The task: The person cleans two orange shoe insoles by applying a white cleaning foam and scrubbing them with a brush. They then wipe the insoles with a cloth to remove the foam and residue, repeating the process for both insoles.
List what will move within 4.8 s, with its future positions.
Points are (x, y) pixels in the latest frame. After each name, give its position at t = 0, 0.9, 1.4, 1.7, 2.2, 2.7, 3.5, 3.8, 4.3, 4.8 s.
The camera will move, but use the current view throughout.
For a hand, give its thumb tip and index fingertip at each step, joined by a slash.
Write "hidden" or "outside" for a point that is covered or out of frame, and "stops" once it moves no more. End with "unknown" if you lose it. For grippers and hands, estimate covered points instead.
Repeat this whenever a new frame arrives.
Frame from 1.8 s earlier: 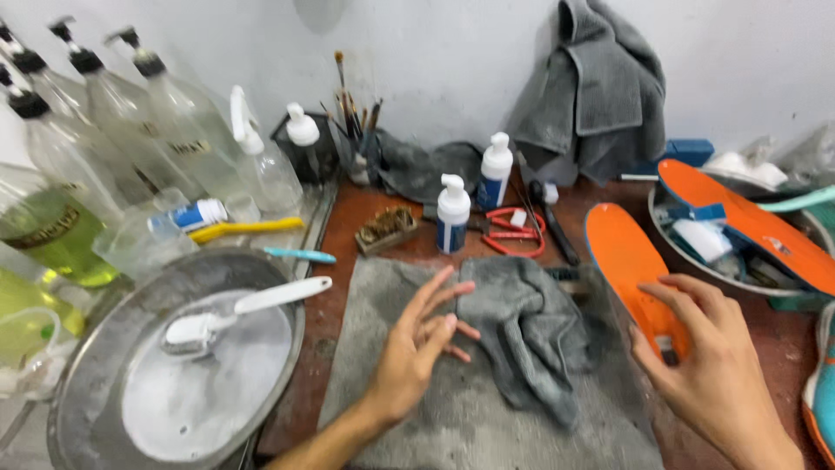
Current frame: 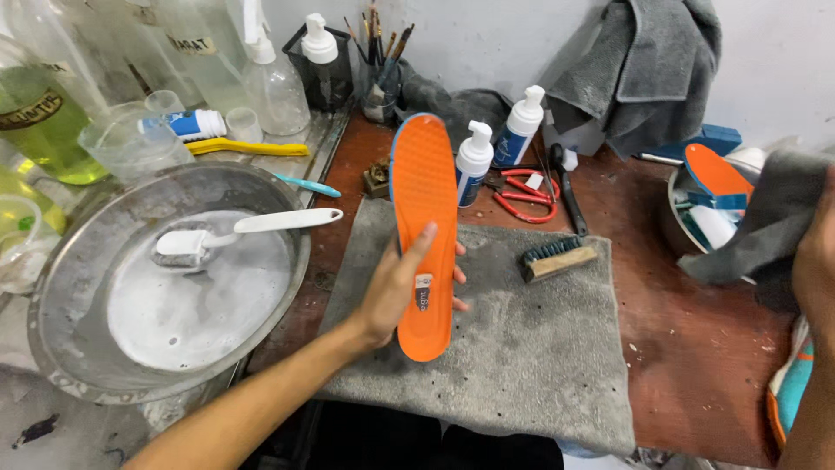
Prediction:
orange shoe insole: (424, 235) (407, 222) (413, 229) (428, 248) (433, 252) (439, 257) (439, 262) (430, 246) (418, 238) (393, 229)
gray wiping cloth: (770, 228) (715, 238) stops
white and blue foam pump bottle: (472, 164) (472, 164) (472, 164) (472, 164) (515, 172) (500, 185) (497, 192) (487, 208) (461, 238) (447, 259)
left hand: (435, 235)/(451, 238) (402, 211)/(445, 229) (400, 209)/(454, 227) (406, 210)/(470, 252) (416, 213)/(473, 254) (427, 219)/(478, 264) (429, 216)/(483, 267) (417, 210)/(469, 247) (395, 212)/(444, 222) (372, 220)/(411, 207)
right hand: outside/(804, 175) (428, 434)/(424, 353) outside/(423, 443) (468, 180)/(508, 121) (494, 192)/(511, 120) (486, 209)/(476, 148) (487, 213)/(469, 168) (477, 230)/(453, 186) (454, 256)/(414, 218) (449, 279)/(400, 245)

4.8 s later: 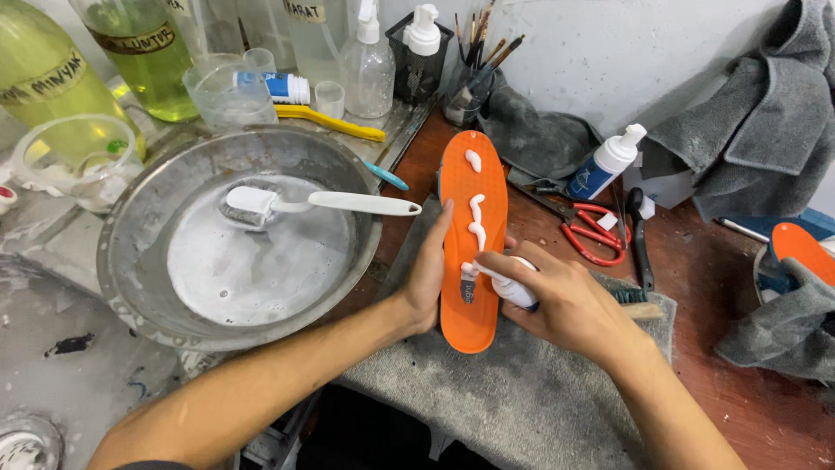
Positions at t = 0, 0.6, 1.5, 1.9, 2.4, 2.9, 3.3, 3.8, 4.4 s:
orange shoe insole: (472, 240) (472, 236) (527, 359) (525, 338) (533, 332) (515, 356) (514, 359) (516, 360) (522, 363)
white and blue foam pump bottle: (514, 283) (586, 227) (566, 204) stops
wooden scrub brush with dark bristles: (635, 304) (635, 304) (617, 313) (668, 222) (172, 280) (447, 190) (557, 282) (556, 287) (558, 278)
left hand: (451, 225)/(498, 222) (453, 203)/(496, 221) (550, 343)/(533, 336) (541, 329)/(518, 311) (507, 314)/(501, 299) (508, 325)/(513, 292) (497, 338)/(514, 294) (491, 353)/(524, 278) (472, 388)/(482, 375)
right hand: (512, 305)/(475, 258) (552, 230)/(601, 152) (627, 345)/(623, 308) (651, 247)/(681, 204) (220, 285)/(208, 262) (467, 231)/(461, 173) (575, 302)/(549, 289) (575, 300)/(546, 291) (573, 297)/(534, 291)

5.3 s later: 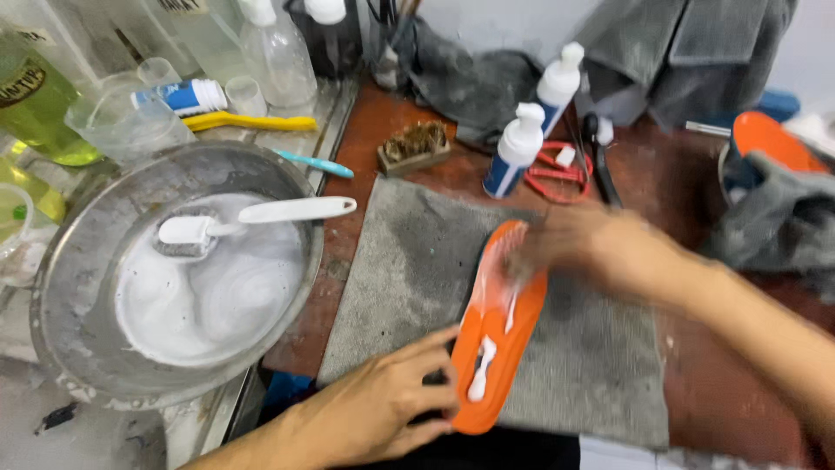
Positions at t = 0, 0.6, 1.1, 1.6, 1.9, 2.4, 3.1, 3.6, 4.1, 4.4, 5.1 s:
wooden scrub brush with dark bristles: (522, 258) (508, 257) (519, 228) (494, 326) (493, 336) (473, 318) (503, 324) (468, 346) (351, 241) (178, 322) (488, 324)
left hand: (451, 436)/(446, 424) (450, 437)/(448, 424) (451, 436)/(447, 417) (451, 435)/(444, 419) (451, 433)/(444, 417) (452, 433)/(442, 419) (451, 433)/(440, 421) (450, 435)/(440, 423) (445, 439)/(446, 420) (437, 433)/(437, 421) (420, 392)/(424, 394)
right hand: (546, 285)/(512, 301) (525, 279)/(494, 279) (536, 246)/(503, 241) (540, 311)/(492, 316) (526, 323)/(494, 338) (502, 301)/(470, 298) (538, 319)/(501, 325) (498, 327)/(468, 326) (386, 281)/(345, 242) (203, 320)/(190, 313) (513, 335)/(481, 327)

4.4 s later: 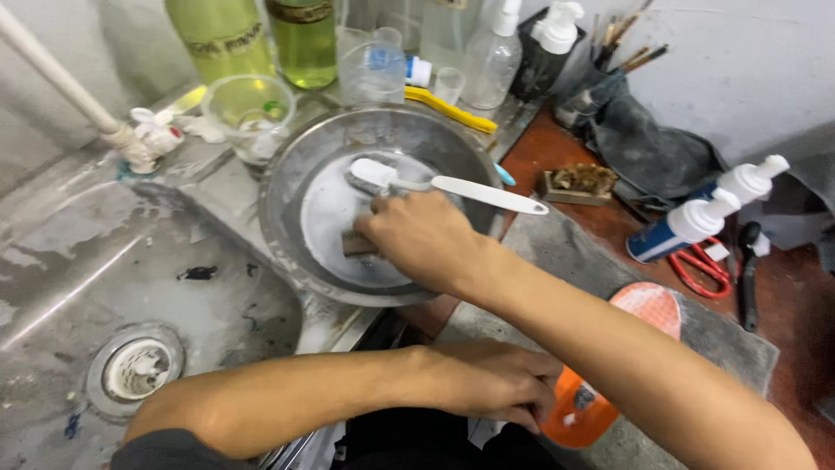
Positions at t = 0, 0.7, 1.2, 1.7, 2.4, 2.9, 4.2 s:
orange shoe insole: (611, 368) (628, 353) (631, 348) (632, 352) (640, 354) (627, 360) (629, 350)
wooden scrub brush with dark bristles: (364, 242) (627, 362) (597, 380) (562, 410) (568, 417) (616, 397) (548, 412)
left hand: (531, 436)/(535, 426) (530, 393)/(536, 396) (540, 397)/(538, 383) (535, 372)/(593, 326) (571, 330)/(621, 288) (588, 355)/(613, 338) (551, 333)/(598, 332)
right hand: (383, 249)/(374, 239) (652, 381)/(618, 362) (630, 383)/(587, 368) (602, 420)/(566, 393) (618, 411)/(566, 395) (647, 420)/(614, 404) (587, 409)/(551, 387)

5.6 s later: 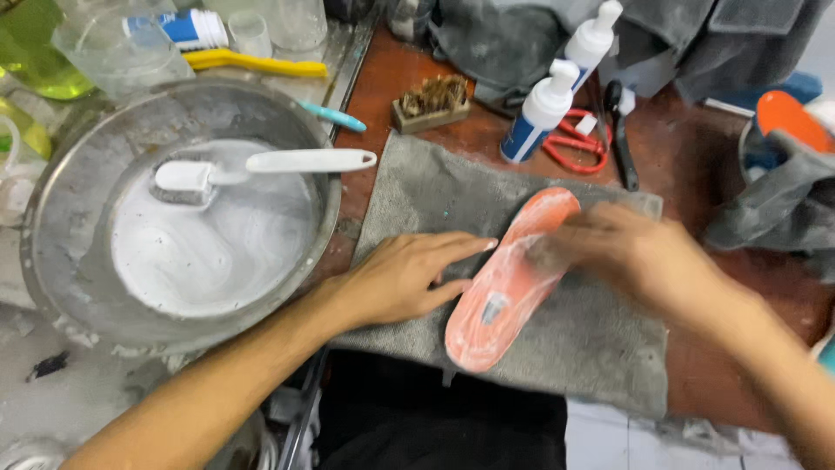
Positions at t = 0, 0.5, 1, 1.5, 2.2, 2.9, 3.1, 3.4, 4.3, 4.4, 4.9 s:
wooden scrub brush with dark bristles: (545, 253) (517, 288) (507, 266) (563, 230) (522, 314) (468, 387) (512, 260) (552, 222) (488, 337) (537, 239) (503, 315)
left hand: (466, 299)/(492, 256) (466, 303)/(487, 251) (461, 310)/(481, 222) (467, 315)/(484, 224) (464, 317)/(480, 226) (461, 293)/(480, 228) stops
right hand: (560, 296)/(527, 294) (555, 289)/(514, 288) (543, 264)/(504, 250) (573, 265)/(541, 267) (561, 322)/(522, 313) (506, 362)/(463, 361) (530, 306)/(489, 292) (560, 252)/(533, 239) (518, 320)/(482, 321) (556, 253)/(527, 249) (545, 313)/(501, 311)

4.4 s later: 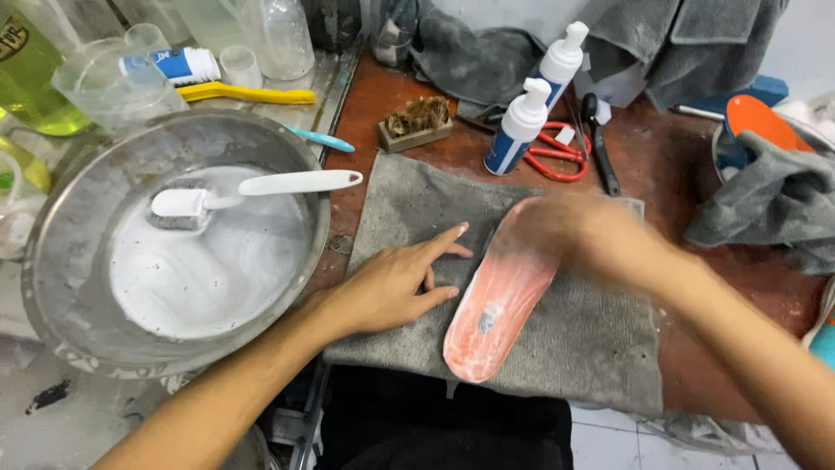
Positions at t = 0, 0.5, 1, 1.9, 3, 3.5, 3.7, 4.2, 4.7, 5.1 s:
gray wiping cloth: (770, 198) (770, 198) (770, 198) (770, 198) (770, 198) (770, 198) (831, 196) (631, 302) (658, 276) (550, 219)
wooden scrub brush with dark bristles: (522, 238) (494, 311) (527, 266) (511, 272) (657, 195) (680, 200) stops
left hand: (454, 300)/(465, 233) (452, 298)/(465, 227) (454, 317)/(470, 231) (452, 318)/(467, 231) (456, 317)/(472, 228) (454, 318)/(470, 227) (456, 315)/(473, 227) (623, 343)/(635, 281) (579, 268)/(608, 226) (530, 263)/(546, 236)
right hand: (542, 250)/(514, 247) (534, 309)/(492, 309) (555, 286)/(510, 279) (538, 272)/(504, 269) (669, 228)/(659, 203) (788, 190)/(824, 182) outside (628, 301)/(651, 241) (669, 239)/(641, 212) (593, 259)/(595, 232)

